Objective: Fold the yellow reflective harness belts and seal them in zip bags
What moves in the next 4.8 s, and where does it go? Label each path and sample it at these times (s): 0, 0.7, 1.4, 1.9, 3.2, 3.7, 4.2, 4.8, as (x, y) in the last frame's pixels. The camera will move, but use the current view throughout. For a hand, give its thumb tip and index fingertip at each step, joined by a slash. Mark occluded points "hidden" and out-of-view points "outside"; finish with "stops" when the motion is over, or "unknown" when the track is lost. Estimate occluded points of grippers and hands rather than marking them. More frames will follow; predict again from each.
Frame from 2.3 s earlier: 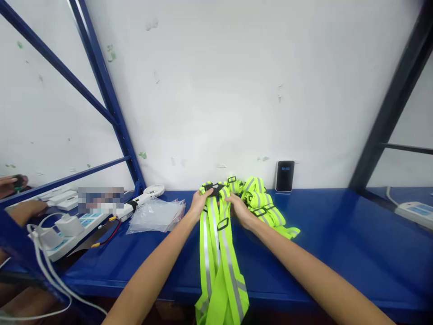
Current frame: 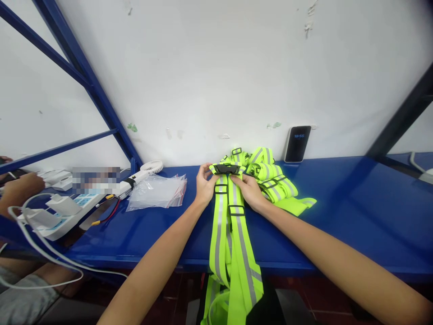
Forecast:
left hand: (221, 174)/(213, 167) (227, 178)/(223, 172) (230, 181)/(225, 171) (226, 178)/(227, 172) (232, 180)/(226, 172) (228, 182)/(225, 171) (216, 169)/(225, 170) (225, 175)/(221, 167)
right hand: (231, 177)/(228, 179) (232, 178)/(230, 177) (233, 180)/(230, 173) (233, 179)/(235, 168) (233, 181)/(231, 168) (234, 178)/(233, 163) (232, 179)/(233, 169) (235, 174)/(234, 167)

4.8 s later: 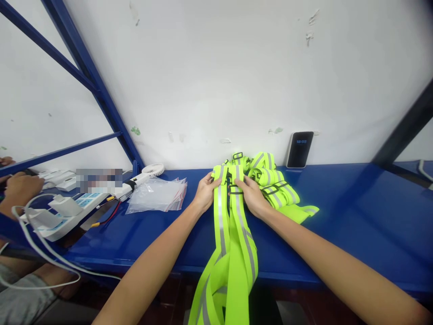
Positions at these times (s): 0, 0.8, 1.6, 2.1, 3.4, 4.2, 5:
yellow reflective harness belt: (230, 230) (228, 229) (224, 220) (225, 216) (225, 202) (225, 197) (223, 194)
left hand: (224, 180)/(221, 172) (224, 181)/(219, 174) (227, 181)/(227, 178) (227, 183)/(222, 175) (230, 186)/(227, 176) (223, 178)/(217, 170) (219, 175)/(214, 167)
right hand: (235, 179)/(234, 172) (237, 181)/(231, 174) (235, 183)/(235, 170) (230, 189)/(233, 178) (236, 187)/(237, 167) (230, 187)/(231, 179) (233, 182)/(230, 180)

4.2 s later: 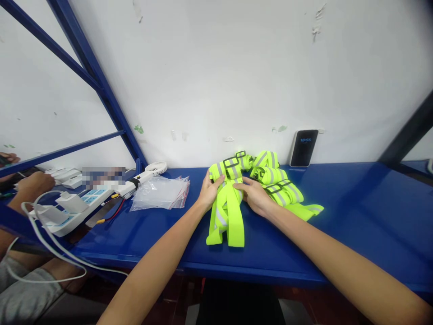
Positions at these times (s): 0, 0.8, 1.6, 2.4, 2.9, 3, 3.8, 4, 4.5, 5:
yellow reflective harness belt: (228, 195) (226, 192) (226, 193) (225, 195) (227, 195) (228, 195) (226, 194) (227, 193) (228, 186) (230, 184)
left hand: (226, 176)/(220, 168) (223, 173)/(217, 165) (222, 173)/(217, 164) (225, 175)/(217, 163) (230, 179)/(225, 168) (229, 178)/(224, 168) (228, 181)/(224, 171) (225, 185)/(226, 175) (229, 179)/(226, 173) (231, 183)/(228, 174)
right hand: (234, 185)/(234, 177) (237, 180)/(233, 178) (232, 185)/(234, 173) (233, 186)/(230, 185) (229, 191)/(230, 181) (228, 193)/(230, 180) (233, 184)/(233, 169) (237, 177)/(235, 171) (236, 186)/(243, 162) (237, 184)/(243, 164)

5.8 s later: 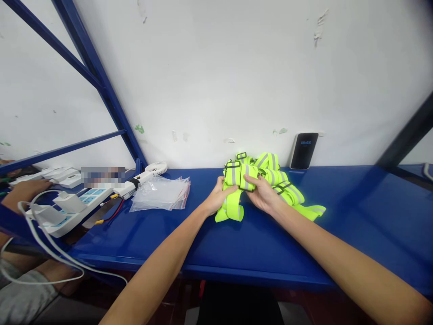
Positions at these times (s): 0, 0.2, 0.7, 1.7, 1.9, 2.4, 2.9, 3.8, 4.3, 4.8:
yellow reflective harness belt: (237, 182) (237, 182) (235, 185) (239, 180) (238, 181) (235, 188) (233, 189) (237, 192) (242, 189) (241, 190)
left hand: (238, 186)/(229, 181) (238, 187)/(234, 182) (239, 192)/(238, 184) (238, 191)/(226, 163) (238, 188)/(231, 171) (237, 191)/(235, 180) (233, 184)/(234, 182) (241, 193)/(238, 185) (242, 195)/(242, 183) (240, 191)/(237, 186)
right hand: (242, 175)/(242, 168) (242, 175)/(245, 170) (236, 182)/(238, 170) (245, 180)/(247, 167) (243, 183)/(244, 167) (241, 182)/(236, 176) (234, 185)/(236, 176) (238, 180)/(246, 184) (244, 174)/(245, 183) (241, 175)/(240, 182)

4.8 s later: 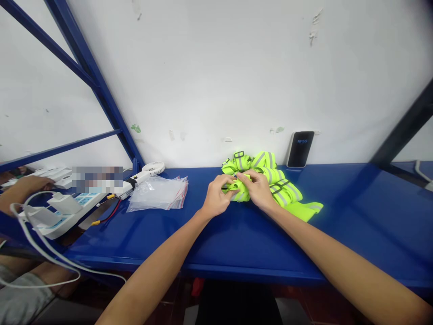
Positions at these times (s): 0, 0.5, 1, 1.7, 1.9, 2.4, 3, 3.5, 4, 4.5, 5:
yellow reflective harness belt: (239, 190) (239, 192) (240, 189) (238, 179) (239, 178) (235, 179) (233, 184) stops
left hand: (238, 190)/(235, 185) (229, 192)/(241, 192) (234, 191)/(243, 192) (236, 181)/(240, 173) (237, 183)/(234, 166) (233, 181)/(236, 181) (232, 186)/(231, 174) (230, 184)/(230, 176) (230, 186)/(227, 169) (229, 184)/(230, 179) (229, 183)/(229, 183)
right hand: (238, 175)/(238, 181) (237, 177)/(238, 175) (237, 175)/(231, 193) (238, 174)/(238, 174) (239, 174)/(239, 173) (237, 176)/(243, 161) (234, 182)/(236, 177) (231, 188)/(236, 176) (231, 189)/(231, 174) (230, 190)/(235, 180) (230, 188)/(231, 177)

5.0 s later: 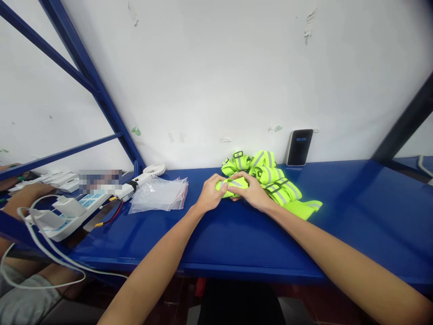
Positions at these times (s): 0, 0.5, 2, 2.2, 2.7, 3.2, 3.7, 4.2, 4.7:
left hand: (228, 183)/(228, 183) (228, 186)/(224, 180) (216, 191)/(216, 197) (215, 185)/(217, 191) (220, 182)/(219, 187) (228, 196)/(227, 172) (229, 197)/(232, 177) (234, 199)/(235, 179) (236, 197)/(236, 178)
right hand: (228, 188)/(230, 177) (229, 194)/(226, 186) (228, 182)/(230, 178) (229, 186)/(230, 180) (228, 188)/(231, 182) (230, 186)/(232, 181) (229, 189)/(231, 183) (235, 178)/(236, 181) (235, 179)/(233, 183)

